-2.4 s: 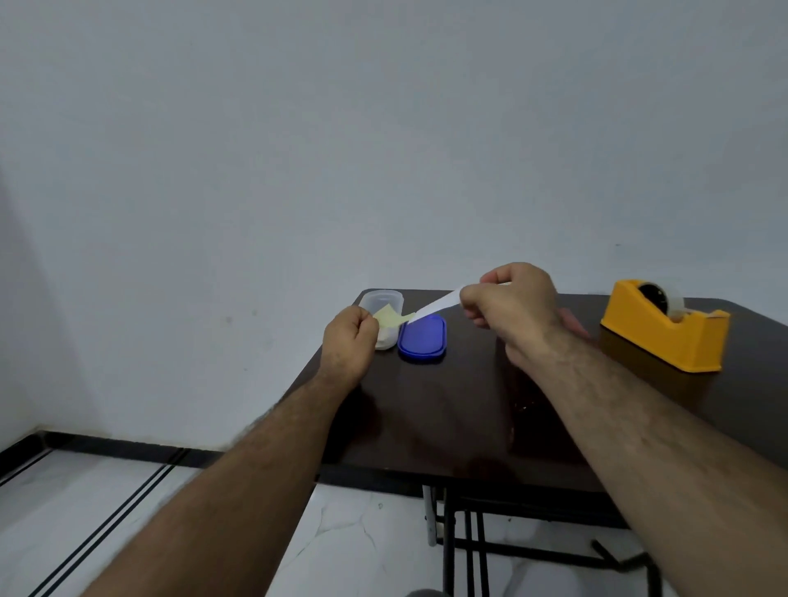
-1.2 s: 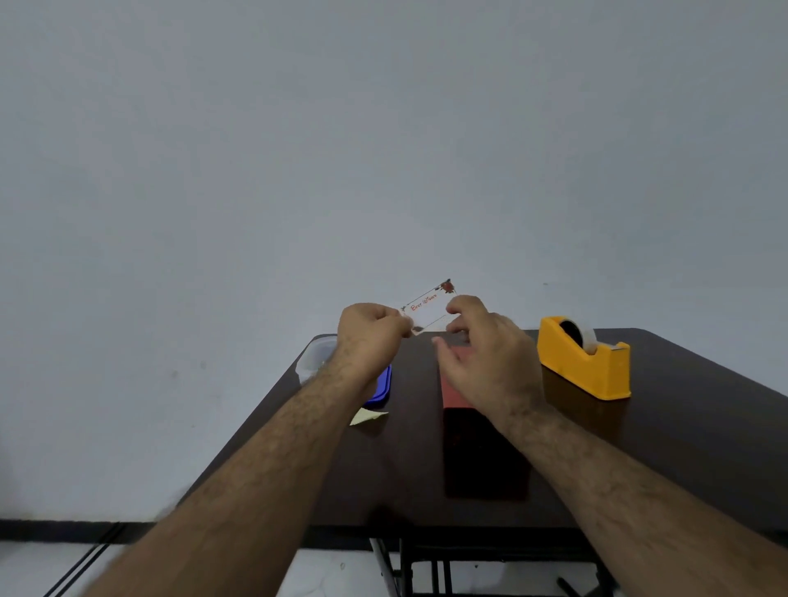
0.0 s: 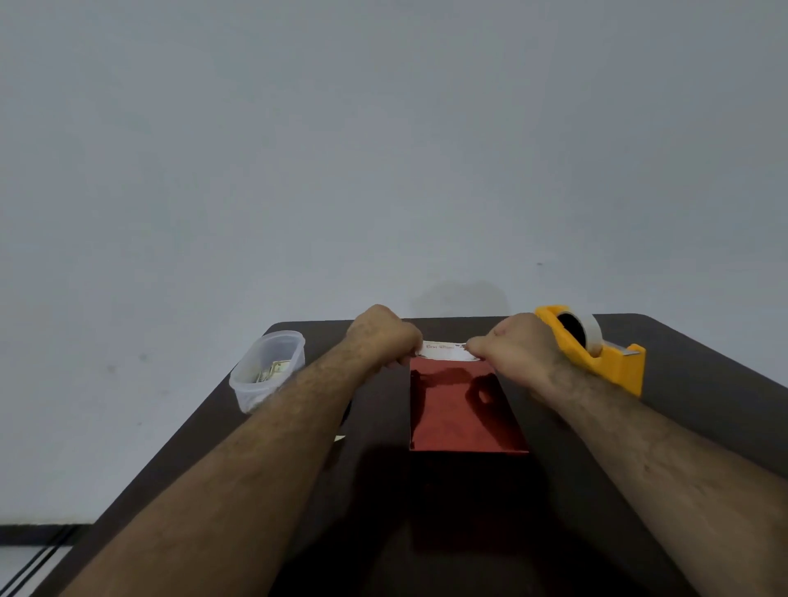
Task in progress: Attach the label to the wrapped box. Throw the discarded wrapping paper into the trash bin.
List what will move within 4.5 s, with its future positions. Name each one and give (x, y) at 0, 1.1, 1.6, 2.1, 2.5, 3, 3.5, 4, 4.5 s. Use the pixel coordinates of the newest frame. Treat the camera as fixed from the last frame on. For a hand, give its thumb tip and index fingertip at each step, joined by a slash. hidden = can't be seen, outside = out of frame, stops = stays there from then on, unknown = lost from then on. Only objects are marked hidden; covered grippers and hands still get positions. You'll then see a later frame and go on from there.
clear plastic container: (267, 370) (267, 370) (267, 370) (271, 366) (256, 364) (256, 368) (257, 387) (261, 386) (289, 384)
blue container lid: (324, 386) (324, 386) (324, 386) (318, 395) (317, 369) (288, 346) (278, 355) (285, 354) (291, 351)
left hand: (413, 349)/(414, 355) (428, 351)/(435, 347) (410, 359)/(412, 354) (274, 368)/(251, 349) (280, 387)/(242, 374) (273, 376)/(259, 369) (289, 398)/(254, 362) (285, 398)/(254, 350) (288, 387)/(259, 348)
right hand: (471, 348)/(498, 359) (477, 352)/(464, 341) (482, 358)/(485, 363) (326, 373)/(328, 378) (291, 393)/(348, 375) (259, 372)/(272, 346) (287, 369)/(267, 352) (277, 358)/(275, 352) (316, 350)/(328, 334)

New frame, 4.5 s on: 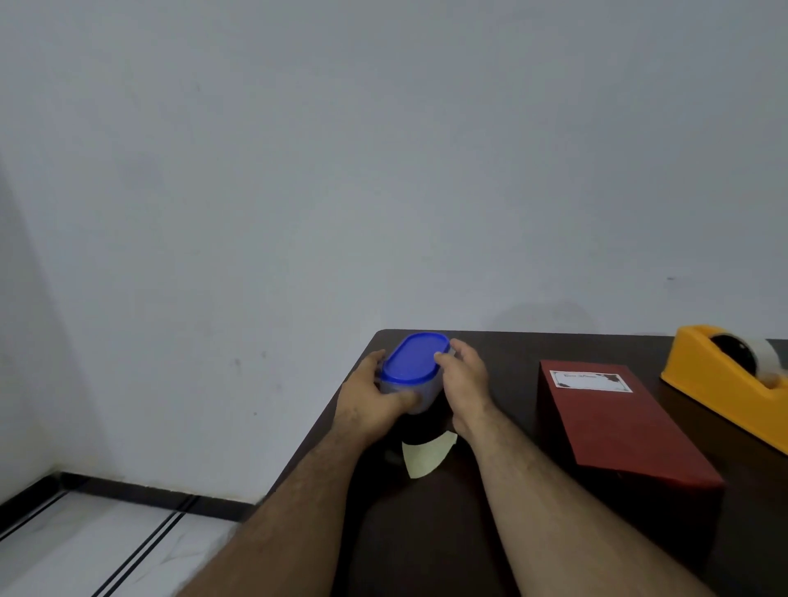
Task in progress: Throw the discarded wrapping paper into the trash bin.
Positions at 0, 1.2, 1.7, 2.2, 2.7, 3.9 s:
white gift label: (591, 382) (591, 382) (591, 382) (591, 382) (591, 382) (582, 336)
clear plastic container: (415, 389) (401, 407) (396, 401) (396, 398) (393, 374) (390, 370)
blue container lid: (414, 357) (410, 371) (398, 365) (396, 361) (392, 345) (389, 346)
red wrapped box: (622, 428) (622, 428) (622, 428) (622, 428) (622, 428) (599, 360)
left hand: (419, 392)/(386, 352) (405, 351)/(408, 354) (391, 362)/(381, 370) (387, 372)/(378, 373) (381, 351)/(372, 345) (587, 377)/(587, 351)
right hand: (439, 358)/(447, 343) (428, 359)/(421, 351) (417, 368)/(416, 373) (408, 379)/(414, 387) (426, 366)/(416, 363) (629, 362)/(613, 362)

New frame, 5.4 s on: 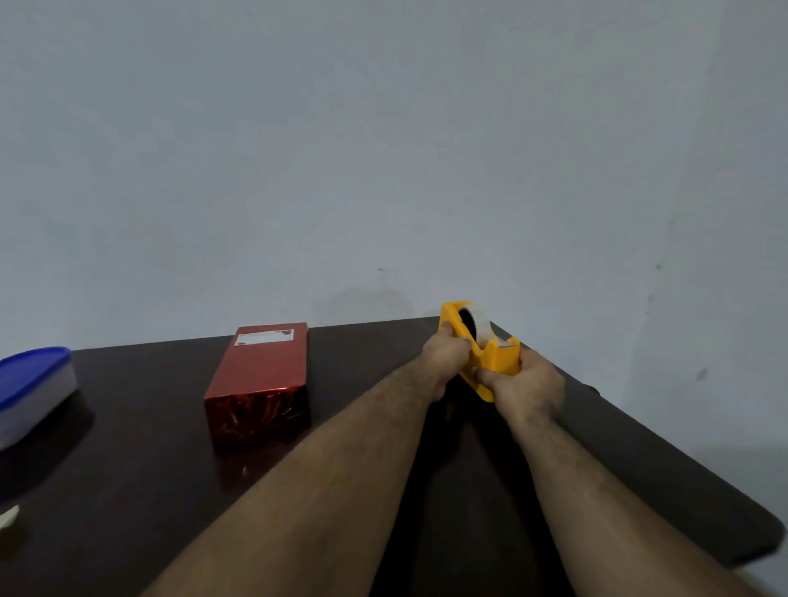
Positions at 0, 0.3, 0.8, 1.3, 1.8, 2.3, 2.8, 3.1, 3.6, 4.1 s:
pale yellow backing paper: (7, 517) (7, 517) (7, 517) (39, 516) (133, 427) (301, 251) (333, 150) (389, 60) (576, 182) hidden
yellow tape dispenser: (480, 348) (482, 347) (486, 331) stops
left hand: (466, 347)/(465, 331) (467, 353)/(475, 337) (346, 397)/(356, 395) outside (55, 507)/(63, 466) (271, 271)/(278, 245) (321, 127)/(324, 128) (370, 5)/(379, 15) (565, 146)/(592, 129) outside
right hand: (473, 363)/(498, 363) (478, 366)/(504, 358) (362, 412)/(400, 379) (63, 565)/(69, 552) (79, 492)/(71, 457) (295, 254)/(293, 242) (330, 132)/(325, 112) outside (591, 144)/(589, 138) outside

